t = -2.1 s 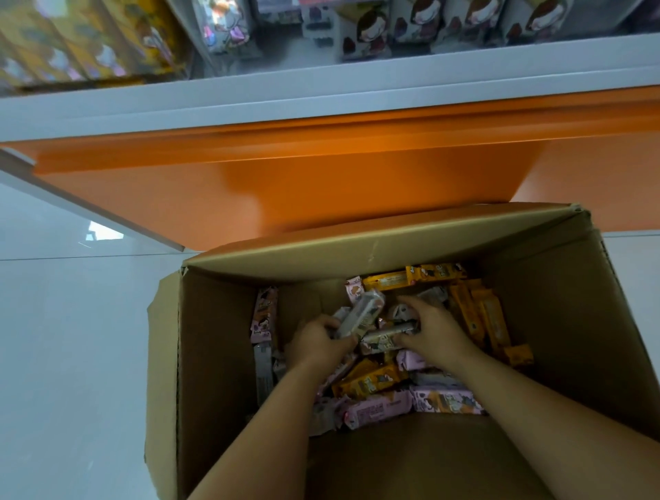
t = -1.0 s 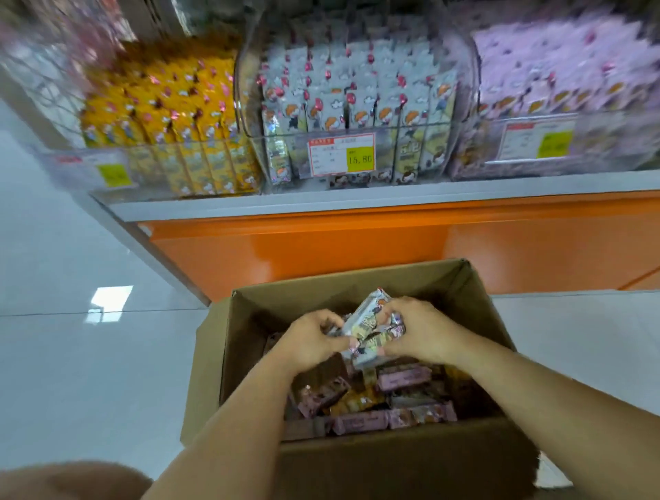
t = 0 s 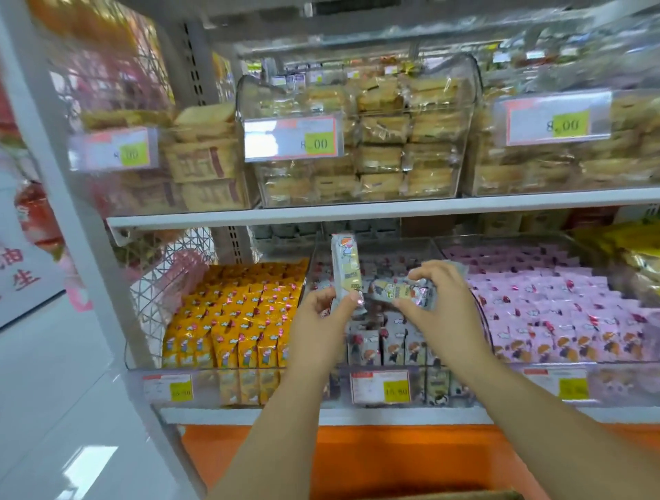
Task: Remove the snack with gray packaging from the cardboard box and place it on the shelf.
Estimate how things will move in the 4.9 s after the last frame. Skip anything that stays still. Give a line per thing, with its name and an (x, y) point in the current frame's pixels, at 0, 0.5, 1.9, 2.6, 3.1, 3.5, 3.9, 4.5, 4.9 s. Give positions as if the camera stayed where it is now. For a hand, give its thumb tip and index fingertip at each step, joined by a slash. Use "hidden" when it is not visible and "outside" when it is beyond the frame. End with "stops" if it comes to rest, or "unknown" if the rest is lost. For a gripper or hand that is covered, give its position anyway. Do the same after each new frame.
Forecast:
bunch of gray snack packs: (371, 282) (394, 272) (333, 284) (339, 339) (352, 344) (352, 344) (352, 344) hidden hidden
gray snack pack: hidden hidden (429, 289) (429, 289) (406, 291) (386, 294) (413, 279) (387, 310) (378, 346)
left hand: (355, 288)/(347, 289) (382, 301)/(371, 287) (326, 291)/(320, 274) (332, 341)/(334, 326) (325, 336)/(334, 322) (356, 319)/(361, 295) (374, 325)/(379, 302) (349, 336)/(356, 328) (339, 345)/(352, 329)
right hand: (394, 298)/(406, 280) (390, 272)/(412, 236) (338, 297)/(345, 281) (343, 328)/(338, 307) (373, 297)/(367, 278) (382, 306)/(375, 261) (401, 291)/(398, 245) (381, 309)/(383, 284) (378, 352)/(369, 330)

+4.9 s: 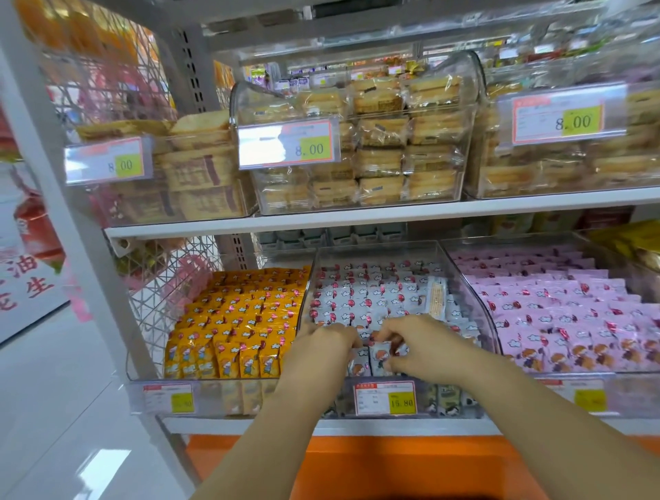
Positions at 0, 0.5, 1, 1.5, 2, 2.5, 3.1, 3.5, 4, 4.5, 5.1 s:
gray snack pack: (379, 359) (397, 362) (397, 362) hidden hidden hidden hidden hidden hidden hidden hidden
gray snack pack: (436, 299) (436, 299) (461, 296) (490, 293) (489, 315) (499, 311) (419, 311) (397, 309) (394, 313) (393, 316) (393, 323)
left hand: (341, 354)/(355, 337) (366, 337)/(371, 314) (389, 344)/(393, 318) (416, 351)/(415, 361) (411, 364)/(401, 367) (382, 351)/(365, 369) (399, 299)/(390, 282) (386, 312)/(366, 289) (381, 314)/(373, 285) (381, 319)/(377, 294) (376, 327)/(372, 303)
right hand: (381, 362)/(372, 339) (395, 334)/(378, 328) (434, 307)/(423, 304) (488, 294)/(480, 266) (493, 302)/(491, 295) (513, 310)/(488, 290) (440, 317)/(434, 328) (445, 363)/(438, 323) (472, 350)/(441, 329) (479, 338)/(450, 330) (473, 343)/(446, 330)

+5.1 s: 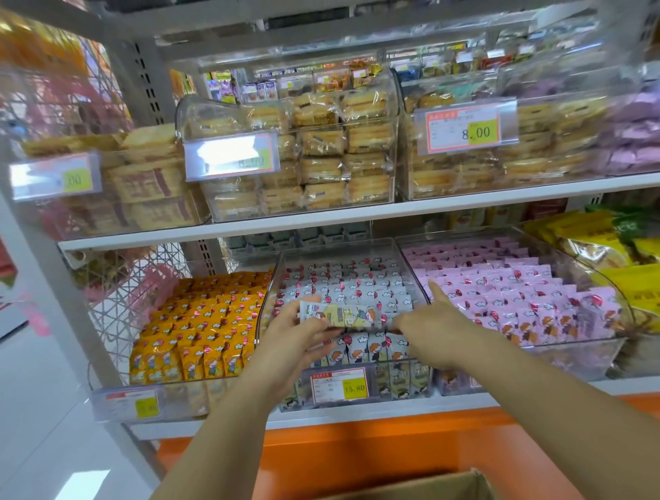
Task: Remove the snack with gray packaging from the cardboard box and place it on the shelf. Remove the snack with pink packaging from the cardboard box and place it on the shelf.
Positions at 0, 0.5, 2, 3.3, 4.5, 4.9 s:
gray snack pack: (341, 315) (388, 285) (366, 348) hidden hidden hidden
left hand: (327, 321)/(325, 299) (346, 325)/(341, 293) (347, 329)/(356, 324) outside outside outside
right hand: (417, 329)/(396, 320) (385, 277)/(396, 254) (361, 345)/(362, 331) outside outside outside

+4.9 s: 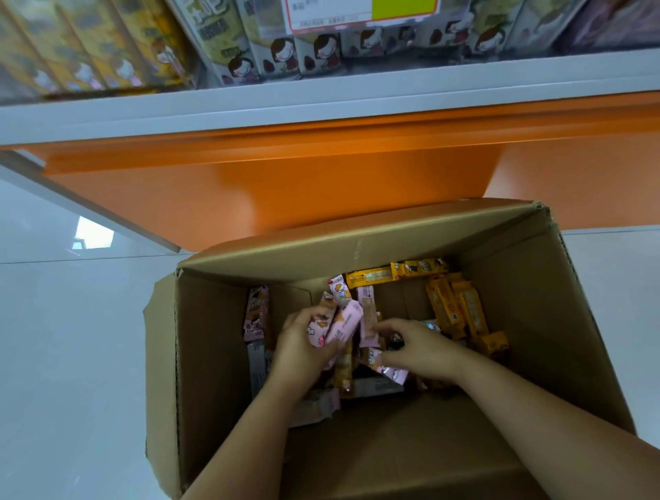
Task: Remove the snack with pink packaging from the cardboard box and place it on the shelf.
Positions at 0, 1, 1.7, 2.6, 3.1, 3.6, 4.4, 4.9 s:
bunch of pink snack packs: (344, 328) (335, 312) (329, 310) (331, 310) (374, 314) hidden hidden hidden
left hand: (341, 341)/(332, 309) (323, 323)/(313, 303) (329, 321)/(312, 295) (328, 321)/(311, 293) (377, 340)/(360, 290) unknown
right hand: (373, 356)/(366, 320) (333, 310)/(345, 280) (325, 319)/(338, 292) (323, 318)/(325, 291) (362, 334)/(368, 282) unknown

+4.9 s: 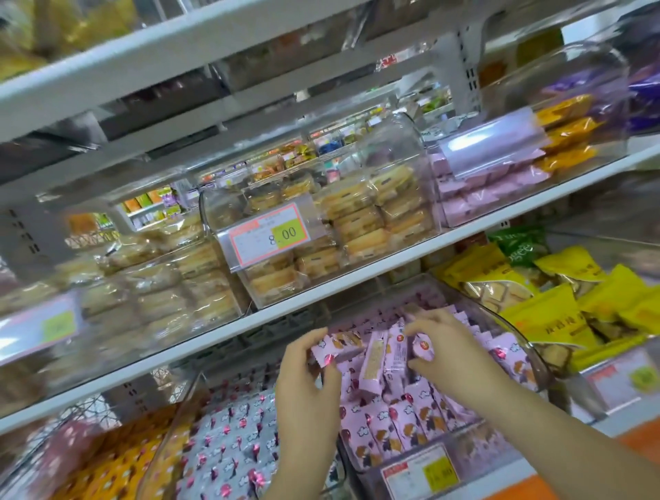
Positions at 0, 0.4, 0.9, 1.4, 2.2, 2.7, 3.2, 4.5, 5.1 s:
bunch of pink snack packs: (375, 356) (403, 351) (467, 369) (480, 368) (410, 346) (418, 337) (401, 359) (438, 385) (420, 399)
left hand: (336, 355)/(332, 325) (353, 354)/(372, 345) (421, 348)/(458, 341) (471, 350)/(480, 323) (413, 362)/(387, 334) (370, 374)/(391, 345) (387, 398)/(381, 345) (444, 404)/(415, 348) (373, 357)/(350, 329)
right hand: (406, 353)/(398, 325) (427, 340)/(417, 294) (475, 351)/(462, 331) (485, 355)/(470, 330) (422, 335)/(419, 325) (444, 308)/(439, 295) (423, 315)/(418, 296) (443, 383)/(420, 358) (432, 371)/(415, 344)

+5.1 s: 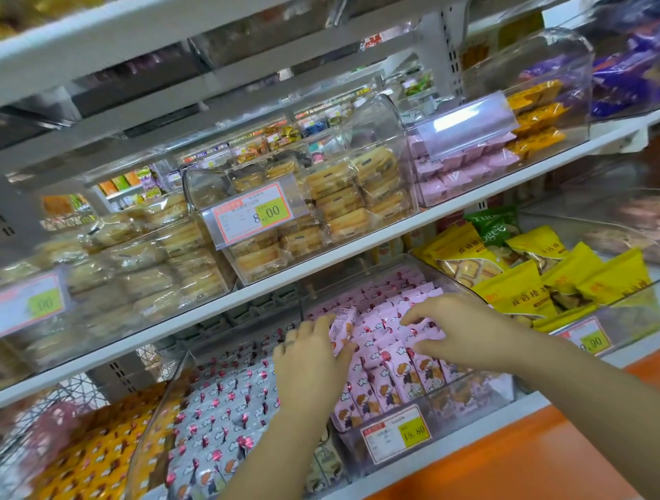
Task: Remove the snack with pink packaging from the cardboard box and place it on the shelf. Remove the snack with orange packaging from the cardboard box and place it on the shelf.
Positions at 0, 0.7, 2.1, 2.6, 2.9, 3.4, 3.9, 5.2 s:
bunch of pink snack packs: (397, 366) (331, 332) hidden hidden hidden hidden hidden hidden
left hand: (354, 330)/(333, 305) (338, 320)/(316, 284) outside outside outside outside outside outside
right hand: (407, 341)/(393, 317) (412, 345)/(400, 317) outside outside outside outside outside outside

